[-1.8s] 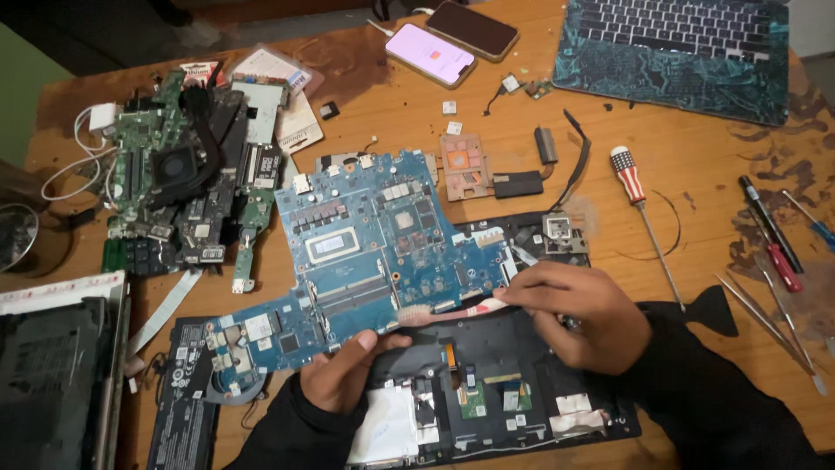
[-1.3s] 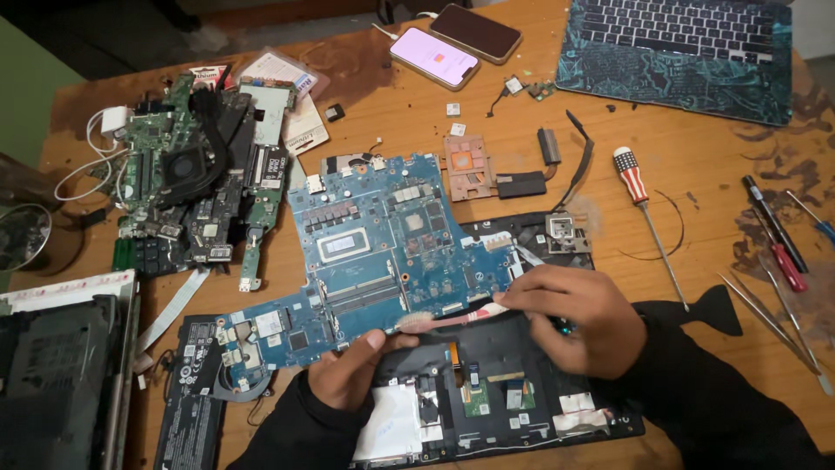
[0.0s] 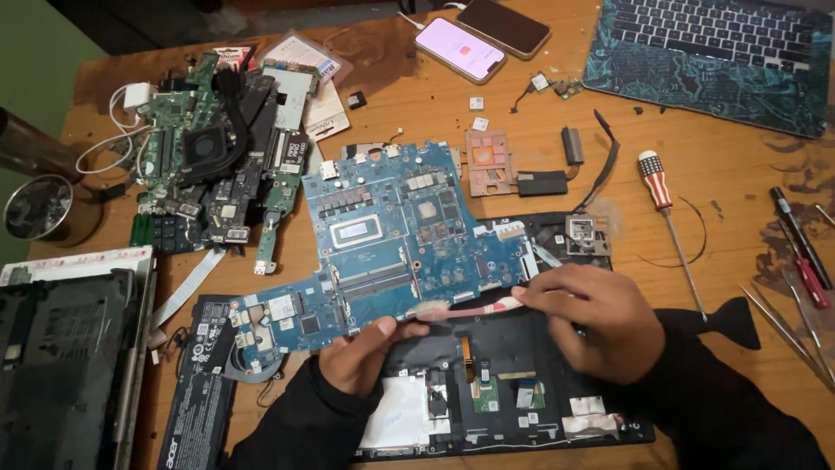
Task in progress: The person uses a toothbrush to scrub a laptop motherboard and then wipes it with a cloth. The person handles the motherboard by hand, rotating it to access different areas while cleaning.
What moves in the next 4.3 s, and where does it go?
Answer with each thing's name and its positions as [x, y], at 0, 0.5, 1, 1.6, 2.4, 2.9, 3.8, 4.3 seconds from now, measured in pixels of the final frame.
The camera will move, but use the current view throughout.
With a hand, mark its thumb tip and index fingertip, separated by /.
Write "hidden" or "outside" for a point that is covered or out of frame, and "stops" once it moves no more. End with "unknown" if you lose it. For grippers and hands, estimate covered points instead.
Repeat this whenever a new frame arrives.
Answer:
blue laptop motherboard: [384, 251] [391, 250] [385, 250] [389, 249] [336, 248] [336, 253] [337, 245] [368, 251]
pink and white toothbrush: [496, 307] [485, 307] [564, 263] [560, 269] [511, 263] [510, 262] [535, 244] [604, 201]
left hand: [388, 320]/[417, 316] [394, 321]/[418, 307] [384, 318]/[396, 299] [386, 317]/[406, 324] [365, 324]/[348, 284] [367, 328]/[361, 294] [362, 325]/[344, 277] [377, 325]/[365, 274]
right hand: [558, 315]/[519, 292] [552, 316]/[511, 295] [625, 270]/[590, 245] [619, 273]/[581, 253] [539, 305]/[516, 257] [543, 311]/[513, 256] [566, 274]/[545, 231] [656, 218]/[629, 190]

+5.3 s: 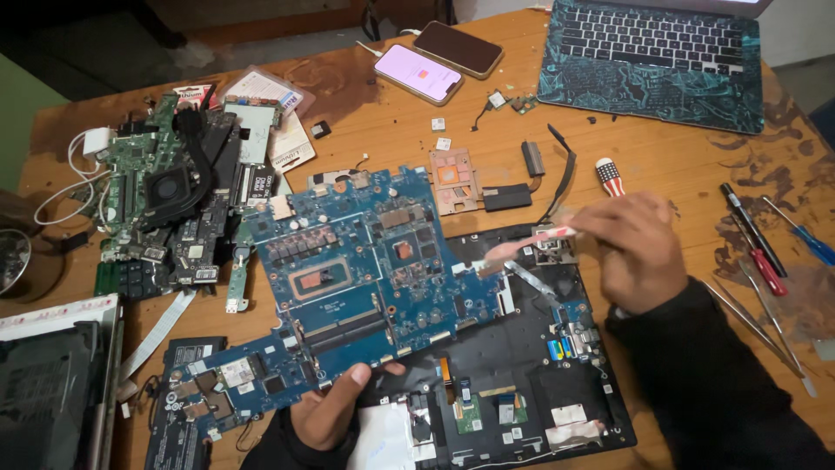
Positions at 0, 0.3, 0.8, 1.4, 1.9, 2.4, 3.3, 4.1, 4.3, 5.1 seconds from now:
pink and white toothbrush: [553, 234] [538, 248] [541, 249] [547, 238] [539, 239] [528, 246] [527, 253] [536, 252] [551, 243] [563, 224]
left hand: [356, 371]/[365, 334] [355, 366]/[356, 318] [348, 360]/[345, 312] [346, 357]/[343, 310] [348, 357]/[342, 310] [351, 357]/[348, 312] [361, 365]/[369, 324] [363, 365]/[373, 331] [360, 365]/[365, 325] [358, 368]/[362, 326]
right hand: [592, 235]/[569, 222] [581, 250]/[553, 236] [585, 249]/[557, 238] [599, 237]/[567, 222] [586, 245]/[553, 225] [576, 251]/[535, 236] [584, 264]/[546, 240] [590, 258]/[557, 240] [598, 247]/[570, 227] [603, 232]/[580, 210]

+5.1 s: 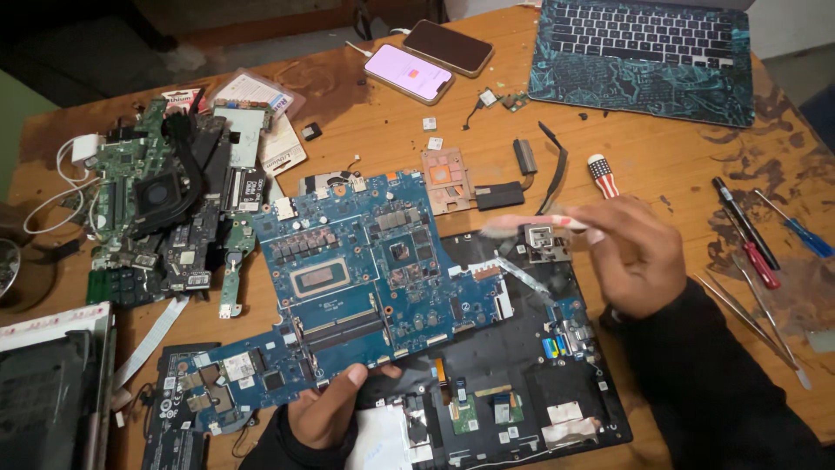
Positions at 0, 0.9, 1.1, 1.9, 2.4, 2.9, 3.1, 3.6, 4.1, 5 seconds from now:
blue laptop motherboard: [354, 294] [363, 297] [360, 300] [361, 304] [368, 303] [357, 295] [338, 286] [348, 290] [353, 290] [366, 296]
pink and white toothbrush: [558, 222] [537, 248] [533, 259] [538, 255] [529, 255] [600, 184] [639, 173] [579, 225] [575, 231] [575, 231]
left hand: [355, 370]/[359, 327] [362, 376]/[375, 342] [361, 376]/[368, 339] [363, 379]/[377, 348] [365, 381]/[380, 353] [360, 376]/[355, 328] [347, 357]/[340, 307] [352, 360]/[345, 310] [354, 364]/[353, 316] [367, 366]/[378, 333]
right hand: [599, 230]/[576, 208] [590, 249]/[561, 233] [587, 260]/[553, 242] [589, 259]/[558, 246] [585, 252]/[552, 240] [632, 209]/[622, 183] [654, 197]/[654, 165] [562, 264]/[572, 254] [543, 290]/[573, 262] [547, 287]/[561, 258]

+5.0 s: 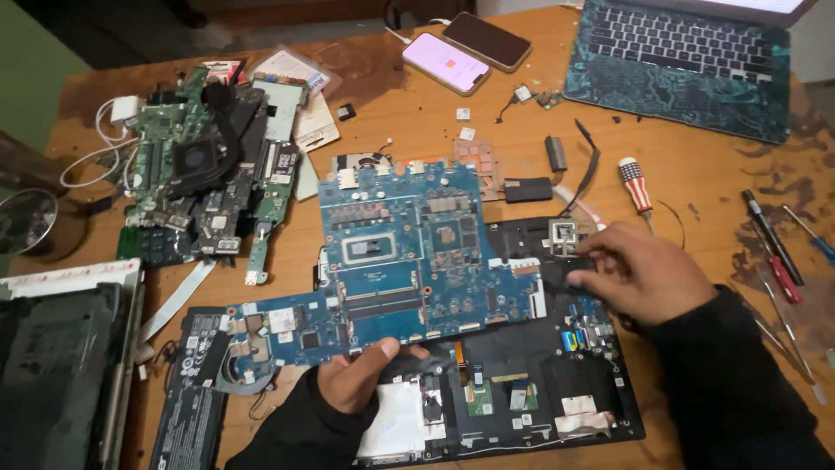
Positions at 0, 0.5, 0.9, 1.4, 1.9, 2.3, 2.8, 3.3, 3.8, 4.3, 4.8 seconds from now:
blue laptop motherboard: [393, 274] [387, 268] [391, 269] [398, 274] [404, 277] [407, 282] [406, 289] [413, 289] stops
thin brown shielding film: [555, 273] [560, 263] [569, 226] [611, 198] [606, 199] [438, 264] [391, 251] [394, 248] stops
left hand: [389, 343]/[402, 311] [381, 339]/[385, 298] [383, 339]/[390, 298] [390, 344]/[398, 306] [391, 352]/[404, 325] [401, 351]/[409, 326] [406, 352]/[412, 324] [407, 355]/[415, 327] [409, 353]/[420, 338] [410, 357]/[422, 343] [408, 359]/[417, 337]
right hand: [571, 282]/[587, 255] [575, 275]/[584, 270] [613, 237]/[602, 221] [631, 227]/[635, 192] [637, 227]/[629, 224] [493, 282]/[487, 272] [450, 267]/[448, 248] [444, 260]/[460, 218] [442, 260]/[448, 224] [441, 258]/[442, 224] [438, 263]/[428, 219]

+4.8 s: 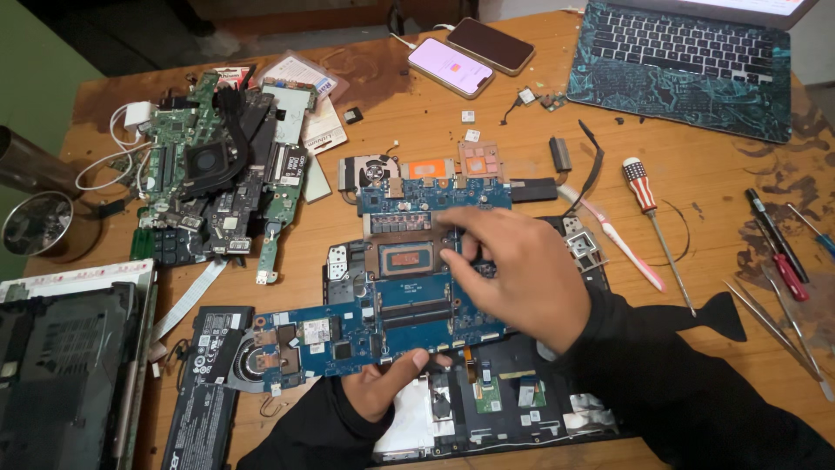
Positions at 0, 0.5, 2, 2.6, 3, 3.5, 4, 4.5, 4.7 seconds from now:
right hand: [449, 259]/[440, 216] [445, 262]/[436, 226] [454, 282]/[441, 258] [452, 282]/[451, 259] [453, 282]/[455, 260] [454, 282]/[447, 246] [460, 273]/[448, 245] [458, 267]/[449, 250] [456, 284]/[449, 250]

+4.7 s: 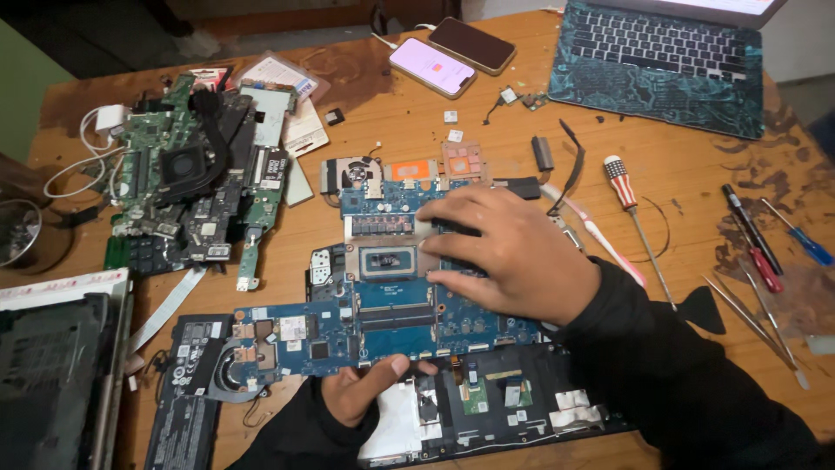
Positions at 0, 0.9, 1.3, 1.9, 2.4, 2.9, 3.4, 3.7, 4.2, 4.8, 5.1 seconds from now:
blue laptop motherboard: [407, 289] [410, 290] [413, 290] [413, 290] [413, 291] [417, 292] [428, 304] [429, 302] [429, 303] [429, 301] [423, 294]
thin brown shielding film: [391, 240] [392, 242] [395, 242] [396, 243] [395, 244] [400, 245] [423, 260] [424, 258] [424, 259] [423, 256] [411, 247]
left hand: [398, 361]/[415, 336] [401, 363]/[422, 361] [403, 364]/[424, 362] [403, 363]/[424, 363] [406, 365]/[426, 359] [405, 367]/[420, 348] [412, 378]/[430, 367] [410, 379]/[425, 361] [411, 387]/[428, 379] [409, 377]/[426, 351] [411, 368]/[431, 358]
right hand: [440, 285]/[434, 251] [442, 281]/[434, 254] [432, 288]/[432, 251] [433, 287]/[433, 252] [431, 286]/[433, 252] [443, 257]/[433, 243] [464, 265]/[465, 205] [466, 265]/[468, 212] [466, 265]/[467, 208] [470, 245]/[468, 187] [541, 199]/[529, 160]

